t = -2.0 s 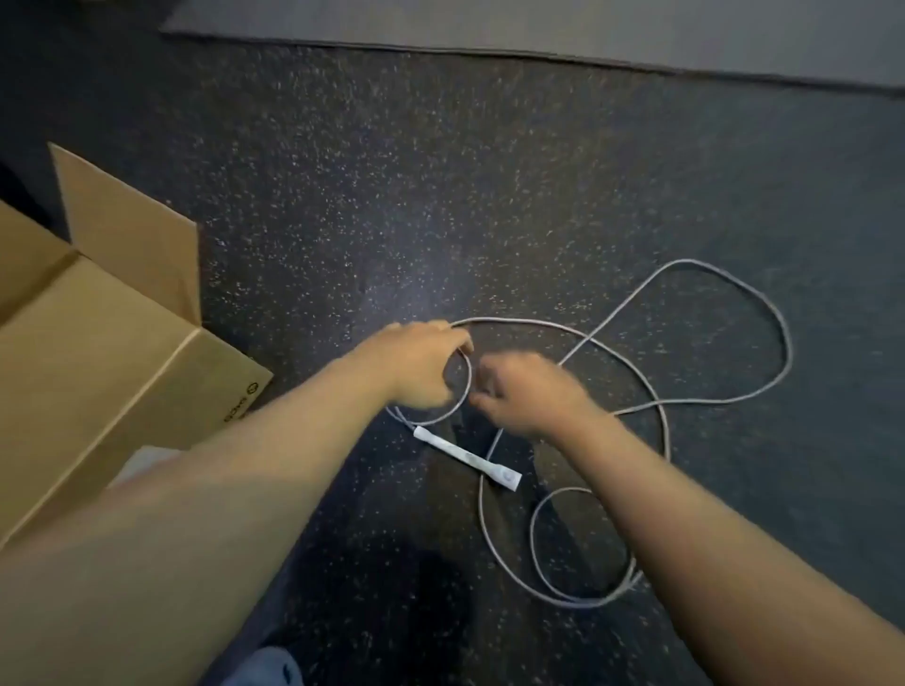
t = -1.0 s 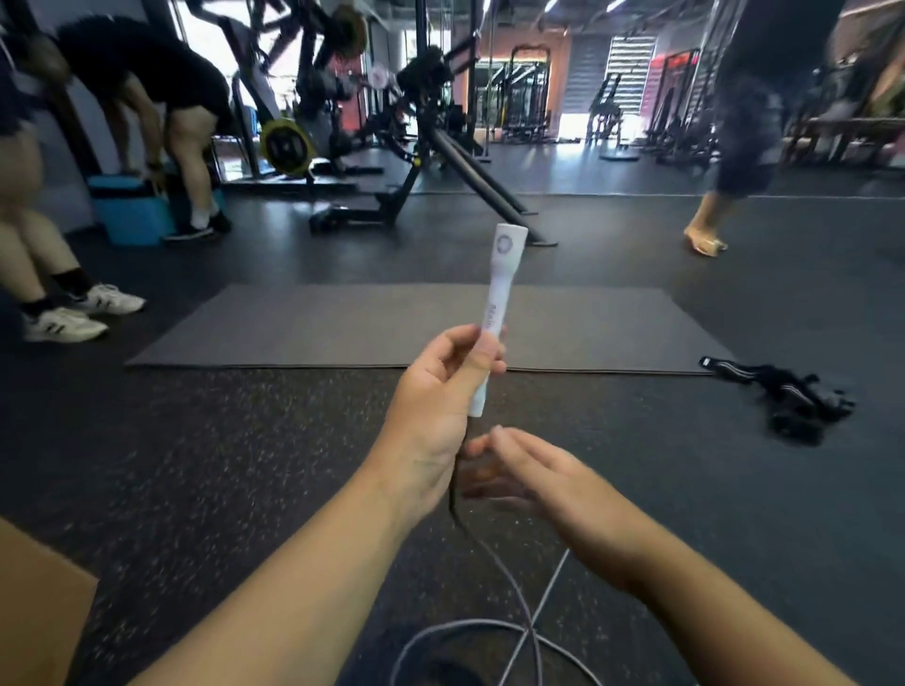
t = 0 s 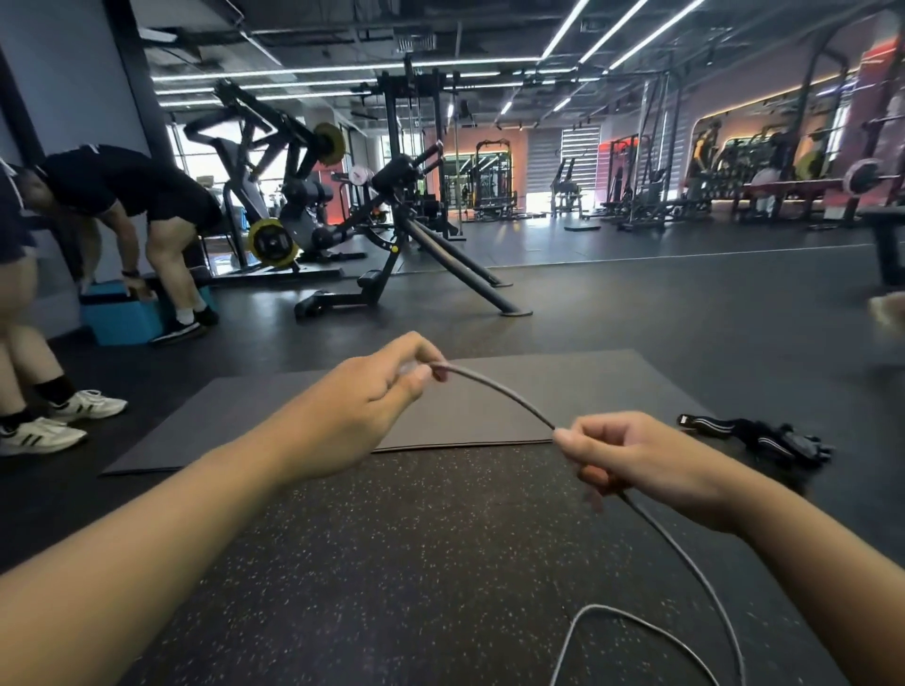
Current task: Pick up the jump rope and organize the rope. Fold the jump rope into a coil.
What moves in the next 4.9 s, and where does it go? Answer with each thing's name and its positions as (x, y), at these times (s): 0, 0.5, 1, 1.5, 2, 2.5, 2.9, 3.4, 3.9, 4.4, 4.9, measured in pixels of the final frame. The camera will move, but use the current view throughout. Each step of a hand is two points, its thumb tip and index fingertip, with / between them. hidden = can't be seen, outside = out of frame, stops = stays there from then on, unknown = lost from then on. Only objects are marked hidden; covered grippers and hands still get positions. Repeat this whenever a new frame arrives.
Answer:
gray jump rope with white handle: (530, 407) (444, 338) (470, 411) (461, 433) (460, 389) (472, 367) (482, 419) (434, 410) (426, 324) (461, 403) (494, 418)
left hand: (431, 363)/(448, 376) (340, 324)/(361, 321) (396, 324)/(418, 277) (508, 333)/(501, 390) (358, 273)/(384, 308) (387, 349)/(402, 371) (497, 373)/(487, 311) (438, 307)/(426, 349) (333, 317)/(369, 332) (446, 432)/(362, 384) (450, 340)/(452, 336)
right hand: (551, 439)/(590, 473) (491, 378)/(456, 424) (484, 389)/(506, 399) (486, 376)/(490, 350) (537, 400)/(535, 446) (555, 329)/(525, 365) (475, 318)/(477, 356) (499, 391)/(517, 443) (465, 427)/(463, 400) (479, 344)/(495, 381) (487, 370)/(500, 375)

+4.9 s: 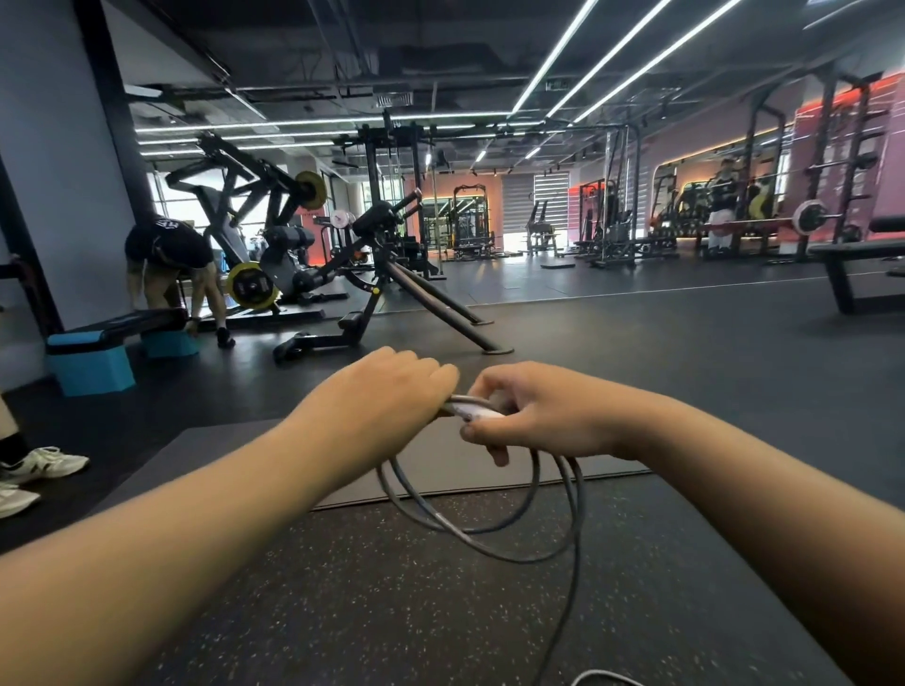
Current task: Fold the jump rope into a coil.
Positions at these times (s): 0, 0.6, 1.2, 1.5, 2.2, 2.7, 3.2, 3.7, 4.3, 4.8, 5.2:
gray jump rope with white handle: (478, 478) (452, 504) (386, 376) (450, 429) (440, 381) (426, 444) (400, 488) (425, 492) (417, 495) (404, 421) (363, 352)
left hand: (431, 396)/(432, 393) (461, 440)/(443, 450) (353, 353)/(355, 385) (407, 378)/(405, 421) (421, 409)/(461, 401) (426, 426)/(336, 315) (433, 397)/(463, 282) (398, 391)/(418, 365) (429, 431)/(404, 421) (386, 381)/(380, 412) (358, 375)/(381, 379)
right hand: (469, 429)/(482, 432) (488, 386)/(522, 459) (565, 480)/(612, 524) (535, 386)/(483, 422) (460, 434)/(457, 428) (451, 402)/(456, 435) (436, 430)/(457, 432) (450, 475)/(447, 479) (465, 391)/(514, 458) (517, 405)/(495, 422) (454, 458)/(437, 458)

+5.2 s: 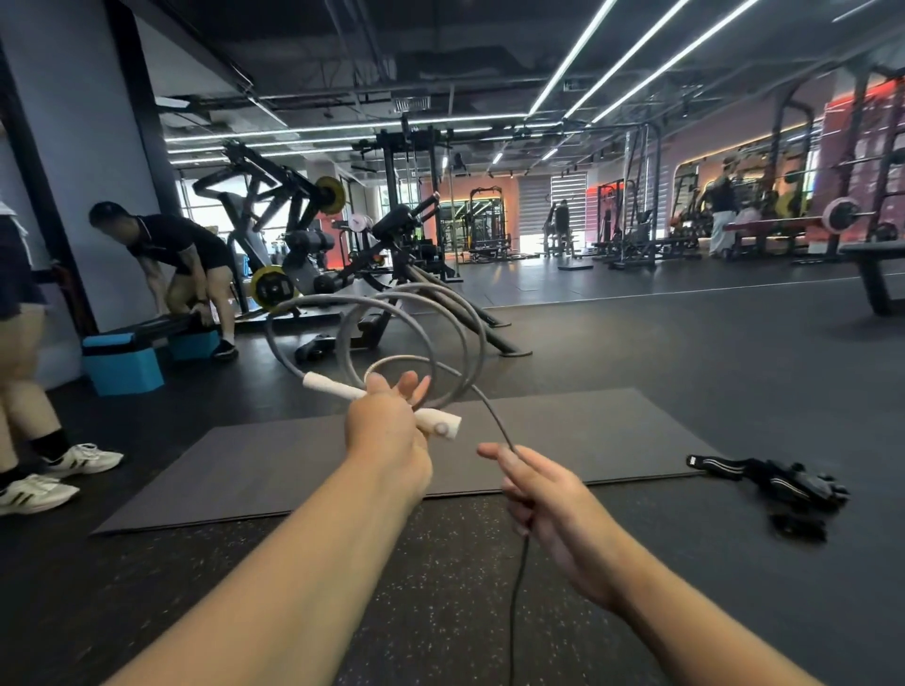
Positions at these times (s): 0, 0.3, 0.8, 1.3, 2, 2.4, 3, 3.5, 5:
gray jump rope with white handle: (396, 354) (424, 356) (430, 356) (454, 451) (415, 396) (453, 351) (464, 369) (477, 417) (422, 318)
left hand: (391, 375)/(413, 379) (421, 386)/(448, 401) (441, 389)/(419, 408) (483, 393)/(494, 366) (381, 338)/(401, 356) (414, 386)/(416, 374) (447, 406)/(437, 397) (480, 394)/(443, 255) (325, 284)/(361, 320)
right hand: (486, 457)/(467, 457) (434, 427)/(430, 415) (459, 388)/(461, 410) (487, 410)/(490, 406) (600, 396)/(619, 436) (451, 425)/(444, 388) (489, 353)/(487, 418) (492, 376)/(525, 414) (549, 432)/(528, 418)

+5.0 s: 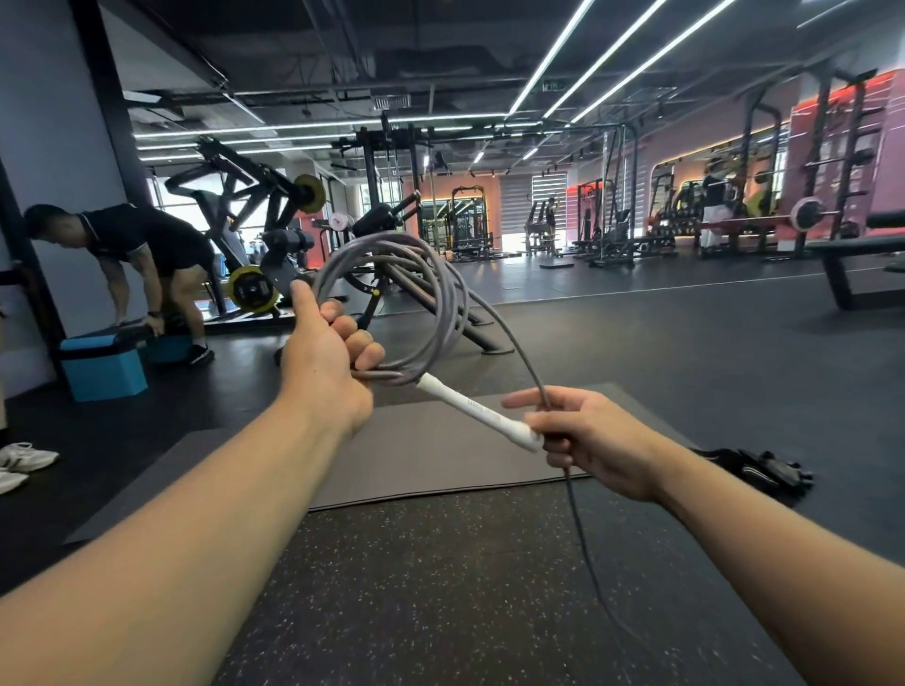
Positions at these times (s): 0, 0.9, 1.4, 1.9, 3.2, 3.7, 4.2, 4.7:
gray jump rope with white handle: (396, 314) (416, 307) (441, 423) (449, 471) (405, 350) (429, 410) (432, 498) (428, 453)
left hand: (296, 280)/(332, 316) (331, 320)/(389, 332) (424, 406)/(369, 306) (474, 425)/(474, 397) (355, 379)/(381, 383) (392, 382)/(328, 284) (494, 457)/(460, 459) (496, 359)/(438, 397)
right hand: (524, 425)/(503, 412) (435, 320)/(420, 337) (440, 387)/(468, 412) (461, 417)/(474, 439) (429, 371)/(420, 411) (464, 386)/(484, 421) (474, 439)/(481, 462) (531, 349)/(543, 434)

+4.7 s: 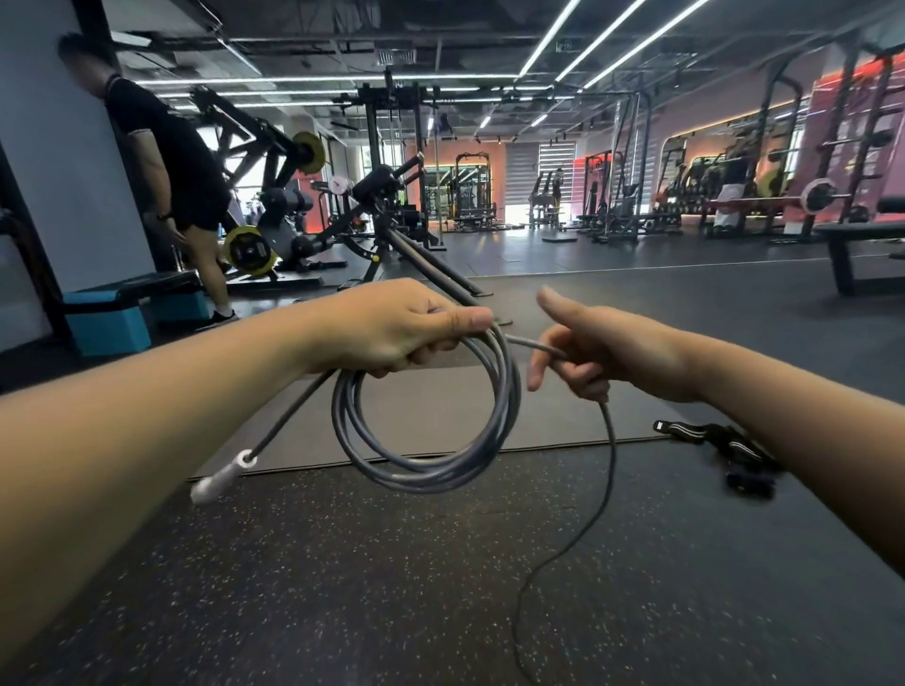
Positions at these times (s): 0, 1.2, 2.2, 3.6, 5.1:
gray jump rope with white handle: (427, 403) (454, 276) (467, 282) (391, 444) (459, 379)
left hand: (498, 312)/(439, 349) (361, 253)/(401, 299) (433, 187)/(425, 256) (472, 449)/(475, 398) (384, 306)/(401, 336)
right hand: (533, 304)/(540, 392) (466, 304)/(444, 337) (447, 404)/(479, 431) (457, 420)/(466, 414) (491, 425)/(443, 421)

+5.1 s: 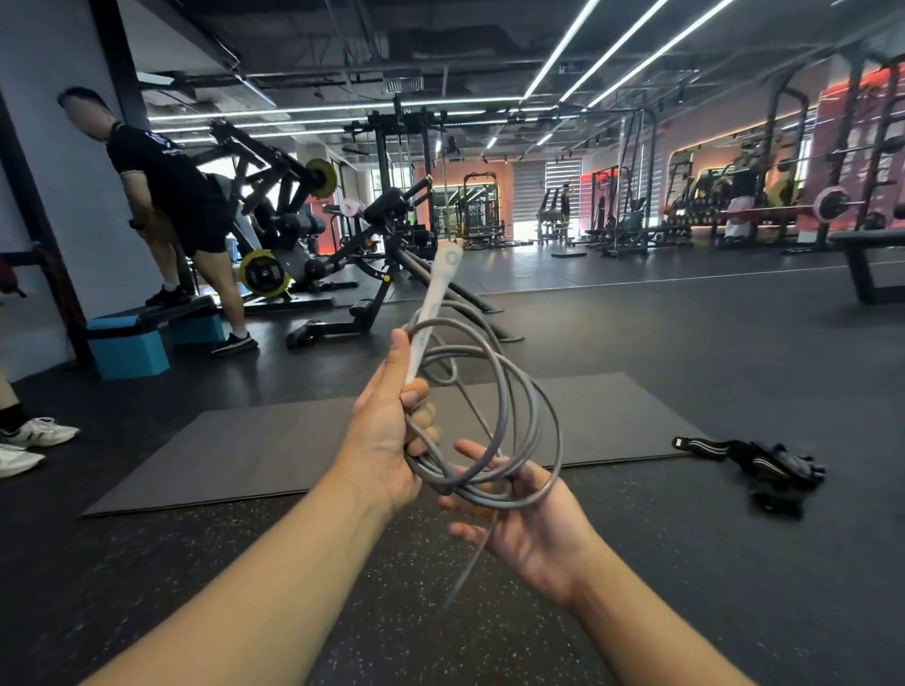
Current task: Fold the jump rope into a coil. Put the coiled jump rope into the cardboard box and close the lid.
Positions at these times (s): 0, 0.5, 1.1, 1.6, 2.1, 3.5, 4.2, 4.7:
gray jump rope with white handle: (474, 403) (436, 421) (260, 314) outside outside outside stops
left hand: (398, 332)/(415, 360) (383, 372)/(399, 392) (202, 282)/(230, 326) outside outside unknown
right hand: (507, 448)/(458, 445) (471, 399)/(457, 417) (339, 302)/(327, 362) outside outside outside outside outside

